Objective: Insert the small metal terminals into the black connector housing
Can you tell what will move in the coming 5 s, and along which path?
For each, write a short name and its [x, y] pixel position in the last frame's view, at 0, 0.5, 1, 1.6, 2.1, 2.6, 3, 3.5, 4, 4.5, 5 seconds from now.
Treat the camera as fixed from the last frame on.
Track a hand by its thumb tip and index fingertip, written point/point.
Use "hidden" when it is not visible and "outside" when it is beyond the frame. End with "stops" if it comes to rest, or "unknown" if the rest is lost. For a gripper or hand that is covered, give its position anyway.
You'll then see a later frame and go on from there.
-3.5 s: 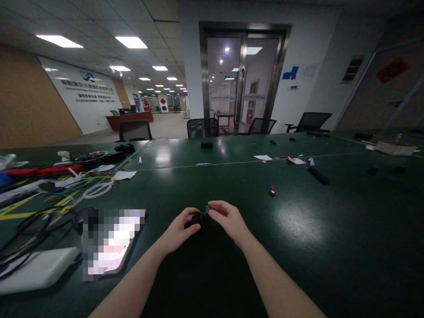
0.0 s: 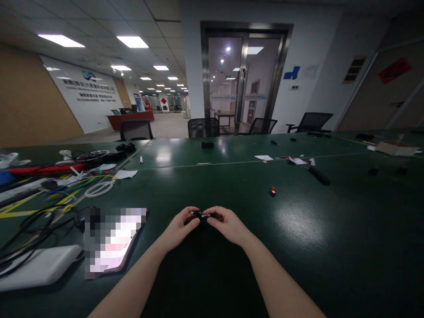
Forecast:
small metal terminal piece: [205, 215] [205, 213] [205, 214] [204, 213] [205, 214] [204, 214] [205, 213] [205, 213] [206, 214] [208, 211] [221, 197]
right hand: [209, 220]/[203, 214] [208, 220]/[204, 208] [208, 220]/[203, 212] [208, 220]/[204, 211] [209, 219]/[204, 213] [207, 219]/[203, 212] [207, 220]/[204, 213] [208, 221]/[206, 210] [208, 222]/[206, 216] [211, 213]/[208, 208] [223, 199]/[222, 192]

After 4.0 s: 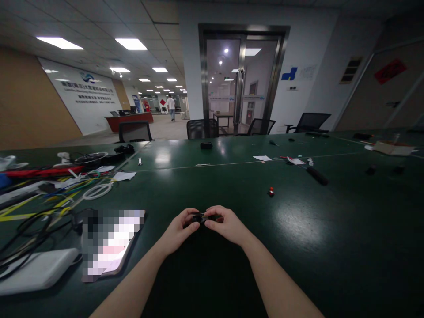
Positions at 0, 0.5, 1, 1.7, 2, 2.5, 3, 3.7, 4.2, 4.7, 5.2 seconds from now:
small metal terminal piece: [204, 216] [206, 212] [219, 198] [232, 192] [233, 192] [228, 193] [211, 204] [203, 216] stops
right hand: [206, 223]/[204, 218] [209, 214]/[207, 209] [221, 200]/[221, 193] [235, 192]/[233, 189] [237, 191]/[234, 189] [230, 194]/[230, 190] [213, 208]/[211, 201] [206, 223]/[203, 218] [207, 228]/[203, 212] [208, 223]/[202, 214] [208, 223]/[203, 217]

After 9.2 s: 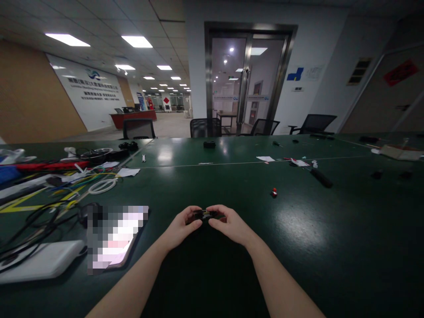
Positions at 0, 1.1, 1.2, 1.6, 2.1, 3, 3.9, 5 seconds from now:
small metal terminal piece: [206, 212] [206, 214] [206, 213] [206, 213] [207, 212] [224, 195] [230, 192] [225, 194]
right hand: [210, 221]/[206, 210] [210, 221]/[206, 215] [210, 221]/[206, 215] [209, 221]/[206, 214] [209, 218]/[206, 213] [226, 199]/[225, 190] [232, 194]/[231, 189] [226, 198]/[226, 190]

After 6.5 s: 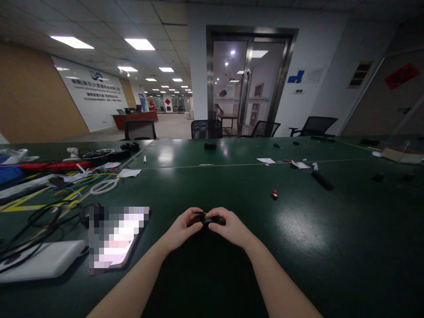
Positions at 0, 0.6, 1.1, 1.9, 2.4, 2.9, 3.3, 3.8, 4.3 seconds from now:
left hand: [204, 225]/[204, 213] [203, 222]/[203, 211] [202, 221]/[202, 205] [201, 221]/[207, 215] [201, 221]/[208, 216] [201, 220]/[202, 205] [203, 222]/[203, 207] stops

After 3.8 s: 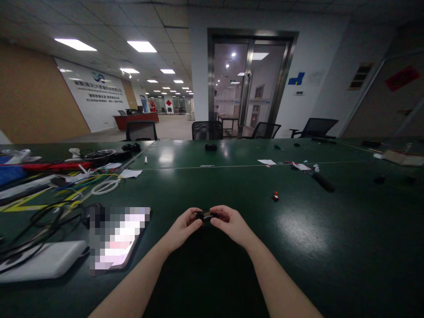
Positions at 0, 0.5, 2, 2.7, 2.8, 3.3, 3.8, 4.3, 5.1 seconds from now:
small metal terminal piece: [207, 215] [207, 214] [207, 215] [207, 215] [207, 215] [207, 214] [209, 215] [210, 216] [225, 201]
right hand: [211, 221]/[210, 211] [212, 219]/[209, 212] [212, 219]/[208, 217] [213, 219]/[208, 217] [213, 219]/[208, 217] [213, 220]/[209, 213] [209, 225]/[207, 218] [212, 219]/[209, 213] [226, 203]/[225, 198]

